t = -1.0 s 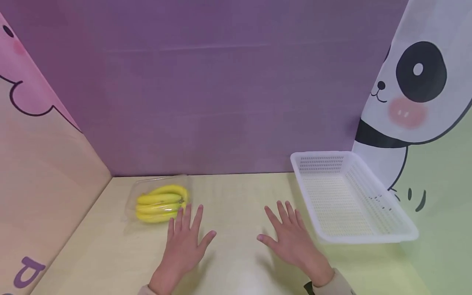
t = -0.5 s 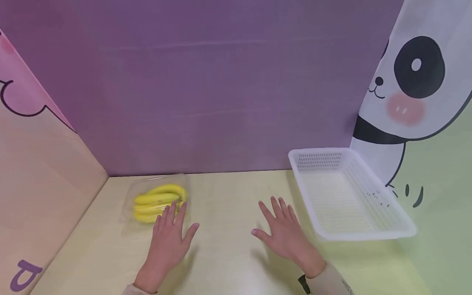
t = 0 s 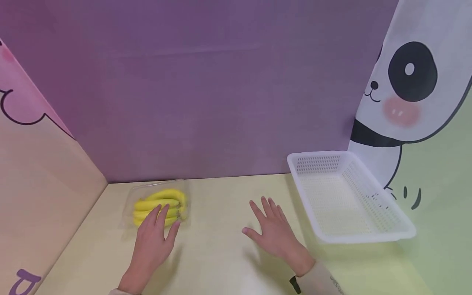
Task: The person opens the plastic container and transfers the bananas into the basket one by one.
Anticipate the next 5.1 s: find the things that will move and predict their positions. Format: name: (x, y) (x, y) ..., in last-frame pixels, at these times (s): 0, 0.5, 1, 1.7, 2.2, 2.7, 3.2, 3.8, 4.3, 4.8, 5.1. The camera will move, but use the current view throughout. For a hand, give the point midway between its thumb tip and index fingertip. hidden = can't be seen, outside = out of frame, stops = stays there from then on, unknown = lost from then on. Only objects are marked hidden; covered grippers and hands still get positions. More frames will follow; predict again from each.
clear plastic clamshell container: (155, 205) (155, 205) (155, 205) (155, 205) (155, 205) (155, 205) (157, 204) (162, 205) (171, 205) (179, 205) (181, 204)
bunch of yellow bananas: (156, 211) (156, 211) (156, 211) (156, 211) (156, 211) (156, 211) (158, 213) (162, 213) (170, 214) (178, 212) (181, 211)
left hand: (170, 212) (159, 210) (152, 205) (141, 199) (133, 197) (131, 200) (132, 205) (137, 209) (146, 210) (154, 209) (158, 209)
right hand: (241, 212) (233, 209) (225, 203) (211, 201) (202, 197) (196, 199) (195, 201) (191, 204) (189, 204) (195, 201) (199, 201)

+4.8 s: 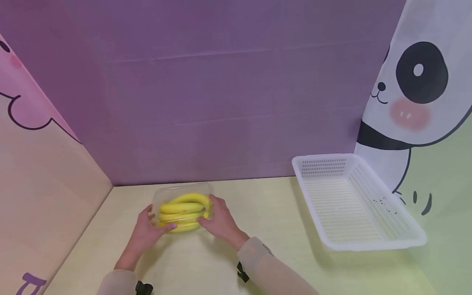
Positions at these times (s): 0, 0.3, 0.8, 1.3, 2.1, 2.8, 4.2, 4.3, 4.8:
clear plastic clamshell container: (183, 208) (185, 208) (193, 208) (200, 207) (212, 207) (223, 208) (240, 213) (241, 214) (244, 217)
bunch of yellow bananas: (182, 216) (185, 215) (192, 215) (199, 215) (211, 214) (222, 214) (240, 220) (241, 221) (244, 224)
left hand: (159, 212) (162, 212) (168, 211) (175, 211) (187, 211) (198, 209) (214, 215) (215, 215) (217, 218)
right hand: (199, 204) (203, 204) (210, 205) (216, 204) (228, 203) (239, 204) (258, 211) (258, 212) (261, 215)

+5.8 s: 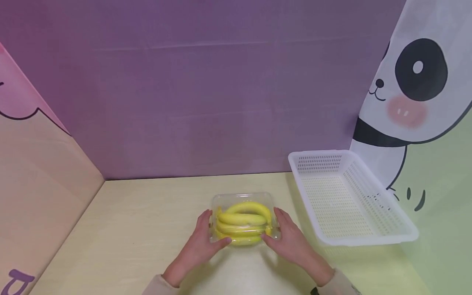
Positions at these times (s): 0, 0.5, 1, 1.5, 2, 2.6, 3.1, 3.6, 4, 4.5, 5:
right hand: (261, 218) (262, 226) (256, 231) (253, 232) (254, 230) (254, 230) (254, 229) (255, 229) (253, 227) (254, 225) (254, 222)

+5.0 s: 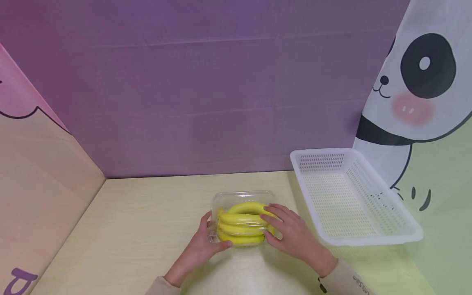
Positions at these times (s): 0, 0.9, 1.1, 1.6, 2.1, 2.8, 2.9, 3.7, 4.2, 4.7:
right hand: (255, 220) (258, 211) (258, 209) (260, 204) (261, 201) (263, 193) (263, 191) (267, 182) (265, 180) (261, 182)

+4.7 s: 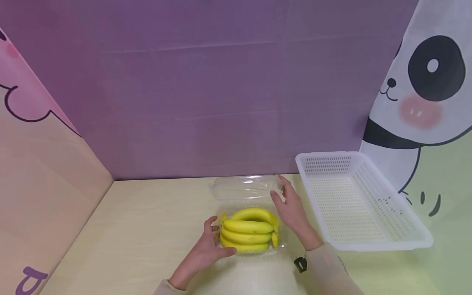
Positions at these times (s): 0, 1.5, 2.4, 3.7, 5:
right hand: (266, 185) (268, 193) (266, 200) (263, 206) (251, 219)

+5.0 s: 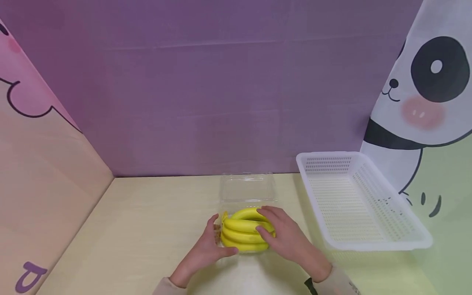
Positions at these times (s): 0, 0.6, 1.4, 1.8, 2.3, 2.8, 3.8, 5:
right hand: (250, 217) (243, 224) (237, 228) (236, 229) (237, 228) (238, 226) (239, 223) (242, 218)

